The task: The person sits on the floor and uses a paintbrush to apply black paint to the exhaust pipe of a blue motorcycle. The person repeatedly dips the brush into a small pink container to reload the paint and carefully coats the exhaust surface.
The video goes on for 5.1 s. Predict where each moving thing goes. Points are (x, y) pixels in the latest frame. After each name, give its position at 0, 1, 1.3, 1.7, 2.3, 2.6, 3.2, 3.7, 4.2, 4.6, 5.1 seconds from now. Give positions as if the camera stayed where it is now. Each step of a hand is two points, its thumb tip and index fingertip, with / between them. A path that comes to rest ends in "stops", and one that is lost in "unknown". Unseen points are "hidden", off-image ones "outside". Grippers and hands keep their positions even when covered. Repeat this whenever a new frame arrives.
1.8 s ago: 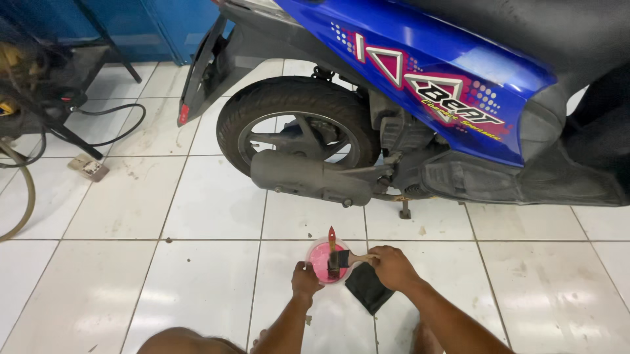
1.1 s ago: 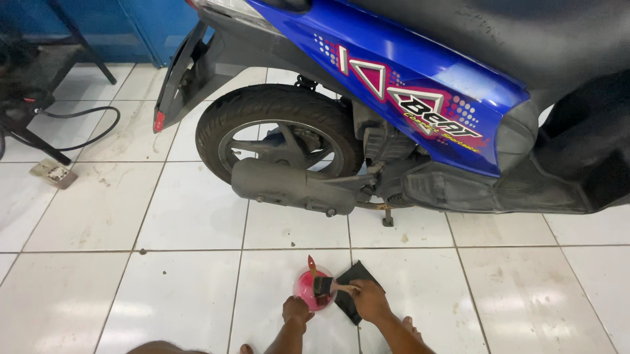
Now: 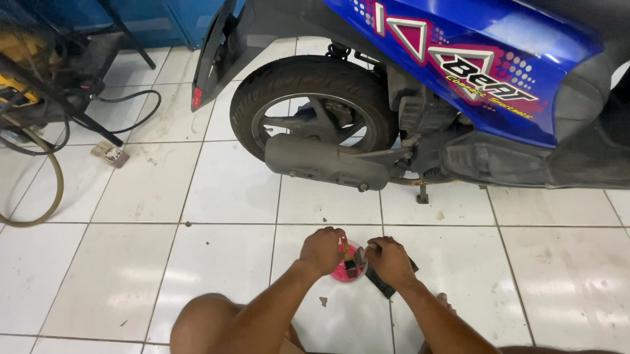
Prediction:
wide paintbrush with pale wooden handle: (368, 252) (362, 242) (363, 244) (365, 247) (367, 247) (386, 229) (345, 153) (365, 157) (316, 149) (357, 158) (382, 171)
left hand: (344, 253)/(342, 240) (352, 250)/(351, 249) (353, 254)/(353, 244) (341, 220)/(334, 215) (347, 233)/(345, 218) (332, 216)/(332, 203) (321, 187)/(316, 173) (318, 189)/(314, 176) (313, 197)/(308, 186) (323, 194)/(319, 182) (331, 196)/(328, 182)
right hand: (371, 247)/(369, 244) (361, 242)/(363, 238) (360, 250)/(368, 252) (363, 248)/(365, 247) (364, 241)/(368, 253) (399, 226)/(390, 230) (353, 155)/(348, 152) (373, 157)/(367, 157) (322, 149)/(319, 147) (363, 161)/(358, 160) (388, 173)/(383, 172)

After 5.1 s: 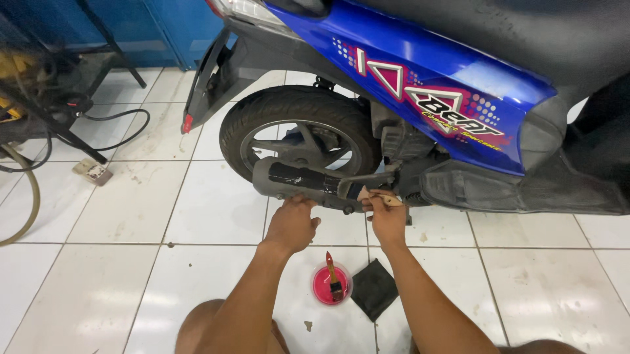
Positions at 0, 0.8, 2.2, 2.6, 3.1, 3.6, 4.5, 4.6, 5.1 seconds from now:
wide paintbrush with pale wooden handle: (367, 195) (370, 199) (378, 203) (383, 210) (411, 273) (406, 266) (385, 220) (376, 209) (318, 184)
flat black rectangular pad: (374, 289) (374, 289) (374, 289) (379, 288) (375, 285) (369, 261) (323, 235) (322, 234) (314, 224)
left hand: (317, 219)/(314, 205) (305, 220)/(304, 206) (324, 261)/(321, 251) (373, 302)/(374, 280) (373, 308)/(378, 295) (366, 278)/(373, 268) (323, 270)/(311, 261) (320, 259)/(311, 261) (302, 250)/(296, 226)
right hand: (372, 197)/(367, 195) (378, 202)/(372, 198) (387, 206)/(383, 203) (396, 214)/(390, 211) (423, 274)/(415, 273) (417, 266)/(410, 264) (397, 229)/(390, 224) (382, 216)/(377, 211) (318, 181)/(314, 186)

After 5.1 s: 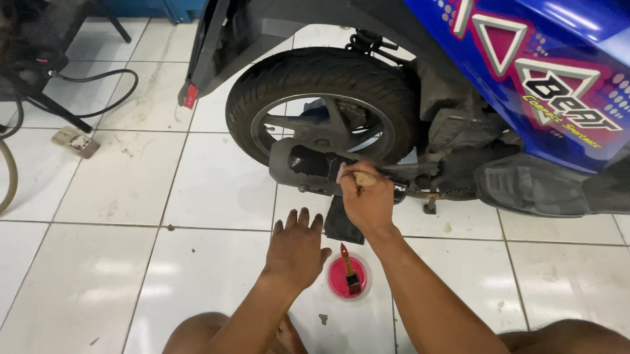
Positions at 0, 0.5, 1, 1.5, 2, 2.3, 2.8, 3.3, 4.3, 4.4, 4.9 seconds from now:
wide paintbrush with pale wooden handle: (349, 174) (308, 158) (356, 148) (297, 163) (301, 160) (349, 171) (379, 177) (379, 173) (410, 159) (393, 163) (367, 205)
left hand: (327, 250)/(317, 220) (333, 251)/(323, 226) (338, 254)/(329, 227) (338, 258)/(326, 235) (332, 257)/(325, 231) (333, 259)/(326, 233) (335, 262)/(328, 233) (339, 238)/(333, 214) (320, 206)/(310, 192) (320, 208)/(310, 193) (311, 213)/(301, 200)
right hand: (349, 170)/(344, 175) (313, 158)/(307, 160) (368, 145)/(353, 151) (298, 163)/(294, 164) (306, 162)/(299, 156) (355, 174)/(351, 167) (388, 179)/(383, 173) (386, 173)/(381, 170) (416, 160)/(409, 158) (398, 166)/(393, 160) (370, 213)/(368, 207)

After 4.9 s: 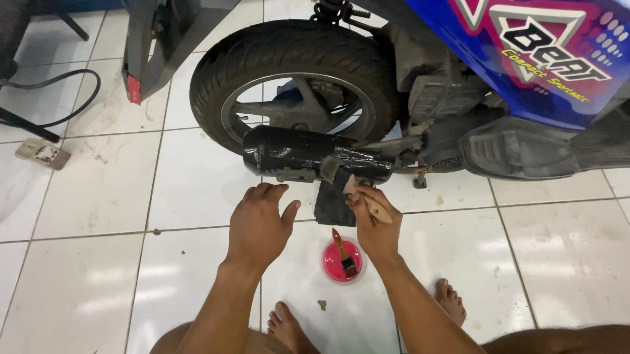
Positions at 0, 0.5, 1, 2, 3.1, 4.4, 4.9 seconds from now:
wide paintbrush with pale wooden handle: (353, 188) (339, 209) (265, 214) (384, 218) (407, 173) (374, 167) (390, 187)
left hand: (295, 203)/(284, 190) (290, 218)/(282, 205) (248, 195)/(243, 188) (279, 200)/(270, 193) (295, 202)/(283, 193) (291, 204)/(279, 194) (294, 207)/(282, 197)
right hand: (357, 196)/(354, 189) (338, 228)/(332, 222) (262, 237)/(264, 231) (376, 233)/(377, 229) (406, 183)/(403, 180) (380, 171)/(379, 164) (388, 202)/(386, 194)

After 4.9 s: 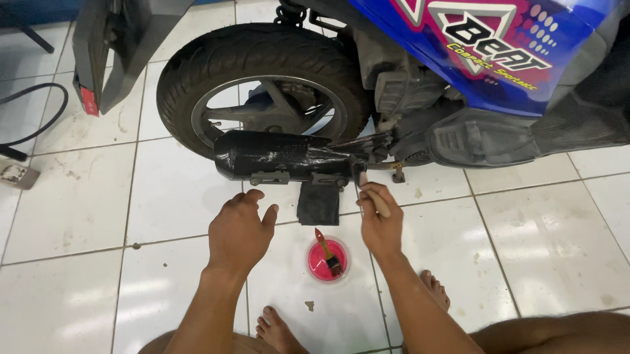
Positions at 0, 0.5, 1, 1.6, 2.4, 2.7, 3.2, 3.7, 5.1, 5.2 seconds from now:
wide paintbrush with pale wooden handle: (365, 183) (365, 190) (360, 177) (360, 194) (361, 172) (339, 174) (321, 188) (285, 194) (355, 162) (344, 160)
left hand: (271, 209)/(259, 200) (273, 208)/(258, 199) (273, 208)/(260, 199) (275, 209)/(262, 200) (278, 210)/(264, 200) (278, 210)/(264, 199) (270, 212)/(258, 201) (246, 216)/(248, 218) (250, 213)/(253, 222) (252, 213)/(254, 223)
right hand: (365, 197)/(361, 190) (372, 197)/(368, 194) (361, 187)/(358, 183) (363, 204)/(356, 201) (365, 188)/(356, 180) (340, 189)/(335, 182) (323, 196)/(318, 193) (287, 206)/(283, 201) (360, 170)/(355, 163) (347, 170)/(343, 162)

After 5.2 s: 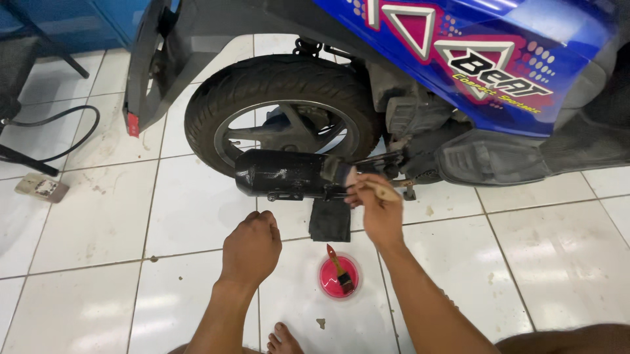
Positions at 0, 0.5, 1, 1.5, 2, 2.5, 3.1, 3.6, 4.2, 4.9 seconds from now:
wide paintbrush with pale wooden handle: (355, 178) (414, 179) (407, 186) (388, 192) (392, 199) (390, 199) (401, 200) (379, 218) (347, 217) (324, 197)
right hand: (358, 187)/(355, 179) (412, 193)/(408, 186) (404, 201)/(401, 195) (381, 202)/(382, 202) (388, 213)/(384, 203) (387, 211)/(383, 206) (397, 211)/(393, 204) (376, 233)/(371, 226) (346, 233)/(340, 231) (329, 209)/(324, 206)

